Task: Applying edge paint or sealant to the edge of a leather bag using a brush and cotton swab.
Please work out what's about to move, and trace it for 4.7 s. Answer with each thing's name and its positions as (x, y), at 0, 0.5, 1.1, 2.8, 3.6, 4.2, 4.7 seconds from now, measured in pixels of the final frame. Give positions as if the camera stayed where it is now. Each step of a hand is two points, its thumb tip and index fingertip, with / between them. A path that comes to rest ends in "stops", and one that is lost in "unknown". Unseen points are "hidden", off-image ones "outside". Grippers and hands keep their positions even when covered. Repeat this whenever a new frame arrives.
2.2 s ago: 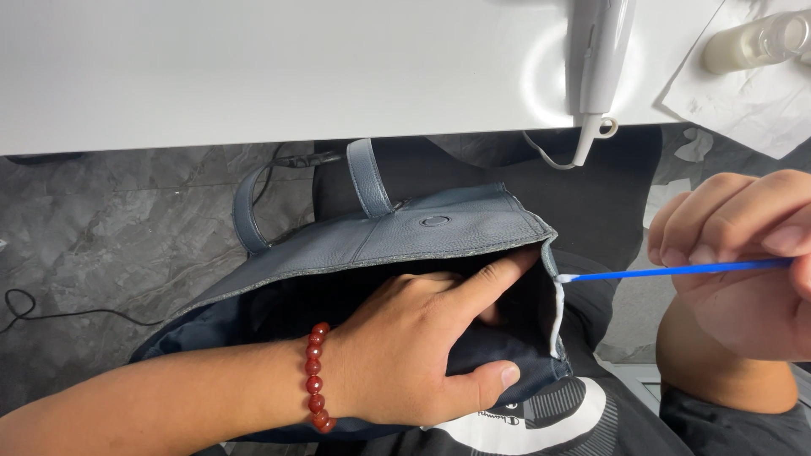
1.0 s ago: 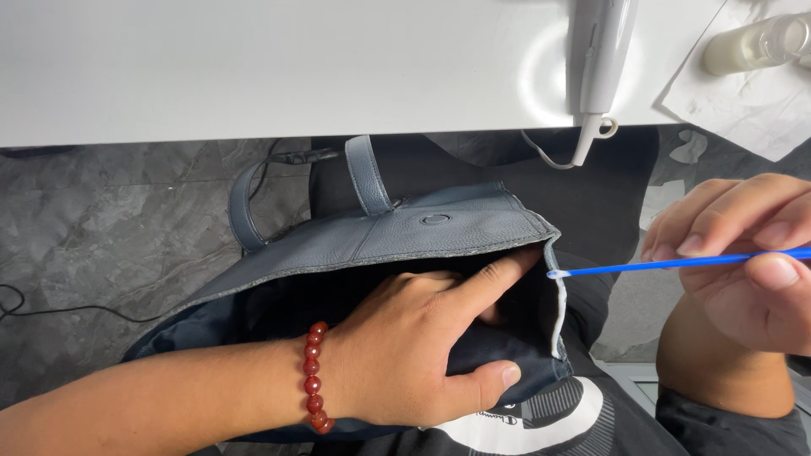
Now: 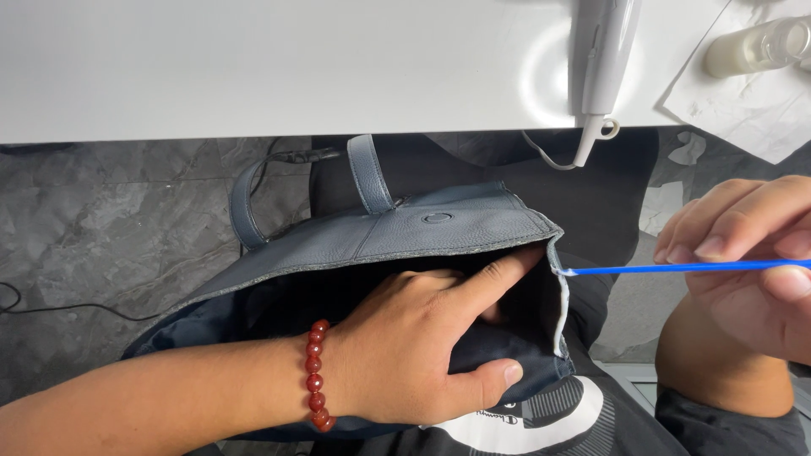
blue-grey leather bag: (374, 266) (373, 268) (373, 268) (373, 267) (410, 273) (395, 268) (376, 268)
blue paint applicator stick: (693, 267) (693, 267) (691, 262) hidden outside outside (722, 267)
left hand: (505, 377)/(532, 239) (502, 378)/(530, 243) (503, 378)/(533, 242) (495, 383)/(515, 258) (504, 371)/(501, 240) (514, 371)/(525, 247) (512, 380)/(534, 242)

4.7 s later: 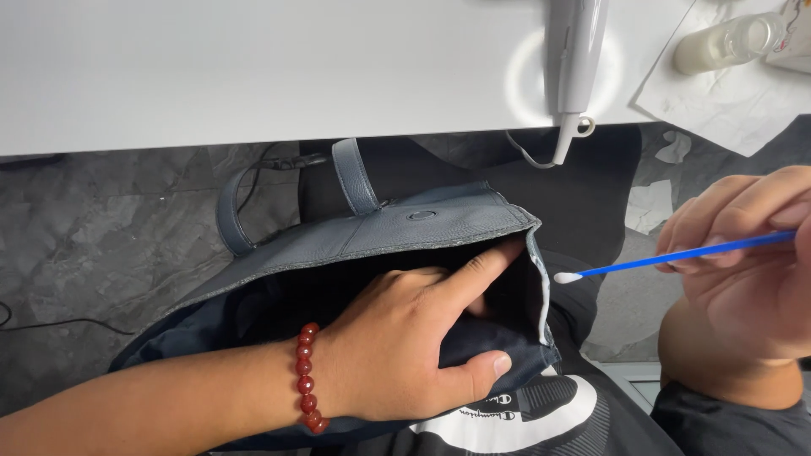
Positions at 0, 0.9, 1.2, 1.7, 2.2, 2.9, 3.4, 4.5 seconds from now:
blue paint applicator stick: (691, 253) (683, 260) (685, 255) (686, 256) (682, 240) (686, 243) (675, 228) (688, 243)
right hand: outside/(768, 224) outside/(756, 226) outside/(752, 228) outside/(751, 227) outside/(754, 203) (787, 213)/(740, 219) (793, 209)/(733, 194) (774, 207)/(739, 223)

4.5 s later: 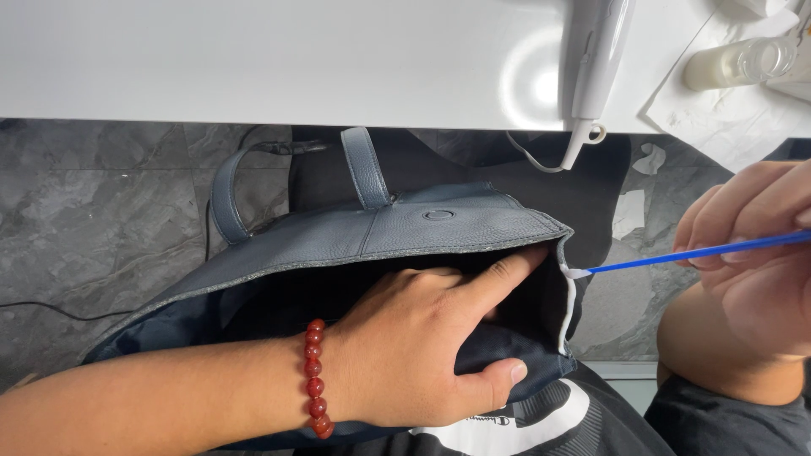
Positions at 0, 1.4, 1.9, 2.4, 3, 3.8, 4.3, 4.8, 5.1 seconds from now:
blue paint applicator stick: (699, 253) (697, 238) (691, 244) (689, 240) (695, 236) (697, 252) (694, 259) stops
right hand: (790, 222)/(750, 236) (797, 215)/(739, 217) (795, 223)/(736, 234) (781, 222)/(735, 233) (803, 217)/(740, 222) (745, 225)/(745, 253) (743, 263)/(738, 264) (747, 283)/(737, 263) (713, 303)/(730, 275)

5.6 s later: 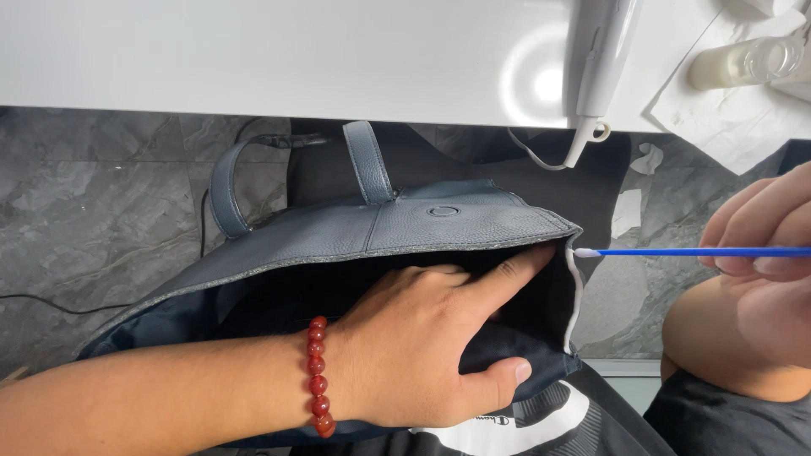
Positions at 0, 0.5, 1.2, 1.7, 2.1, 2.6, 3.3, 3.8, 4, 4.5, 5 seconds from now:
right hand: (788, 275)/(759, 260) (785, 261)/(757, 259) (785, 237)/(745, 251) (770, 263)/(750, 255) (767, 247)/(747, 258) (793, 240)/(744, 257) (788, 251)/(745, 253) (791, 260)/(749, 252) (783, 254)/(747, 254) (796, 268)/(754, 254) (806, 262)/(756, 253)

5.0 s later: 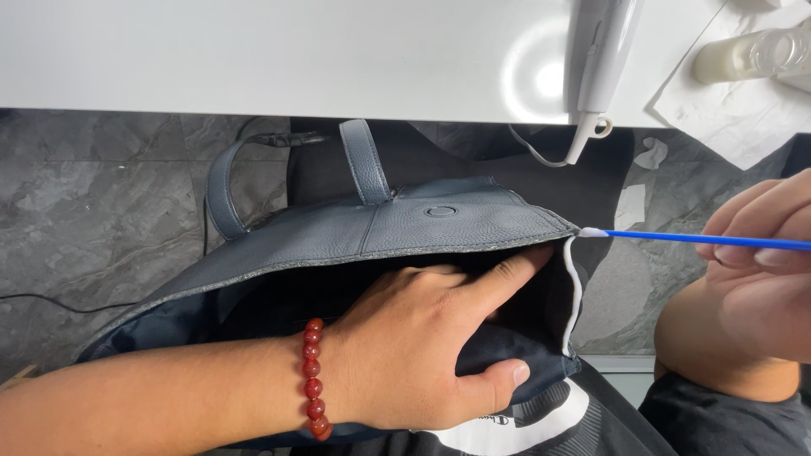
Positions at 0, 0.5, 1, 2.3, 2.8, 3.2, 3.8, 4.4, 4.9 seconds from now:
right hand: (809, 262)/(759, 253) outside/(763, 247) outside/(751, 229) outside/(753, 233) outside/(751, 243) outside/(778, 214) outside/(740, 253) outside/(774, 210) outside/(752, 226)

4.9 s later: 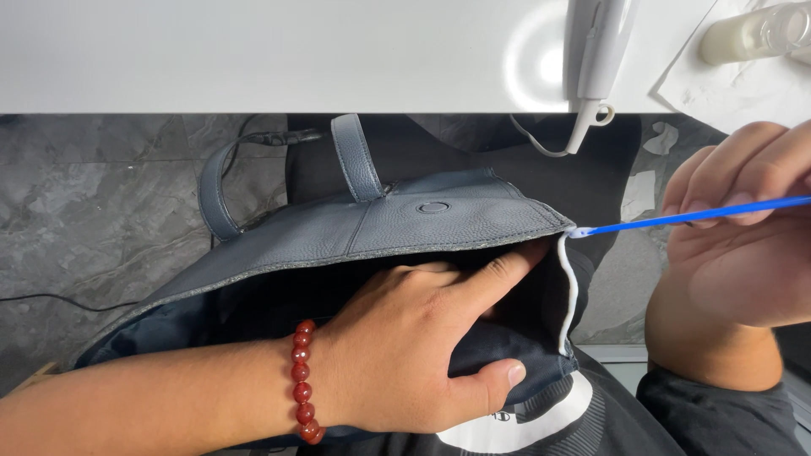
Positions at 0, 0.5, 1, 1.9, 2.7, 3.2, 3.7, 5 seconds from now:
blue-grey leather bag: (357, 261) (357, 261) (356, 263) (355, 265) (355, 265) (358, 263) (387, 266) (359, 273)
blue paint applicator stick: (699, 215) (702, 210) (701, 215) (703, 208) (702, 213) (715, 224) (694, 258) (699, 278)
left hand: (507, 380)/(531, 242) (505, 380)/(529, 245) (505, 380)/(533, 243) (503, 383)/(530, 242) (504, 383)/(532, 240) (502, 380)/(533, 238) (505, 379)/(515, 234) (513, 414)/(531, 254)
right hand: outside/(755, 213) outside/(765, 200) outside/(771, 188) outside/(769, 193) outside/(773, 195) outside/(762, 232) outside/(759, 241) outside/(744, 284)

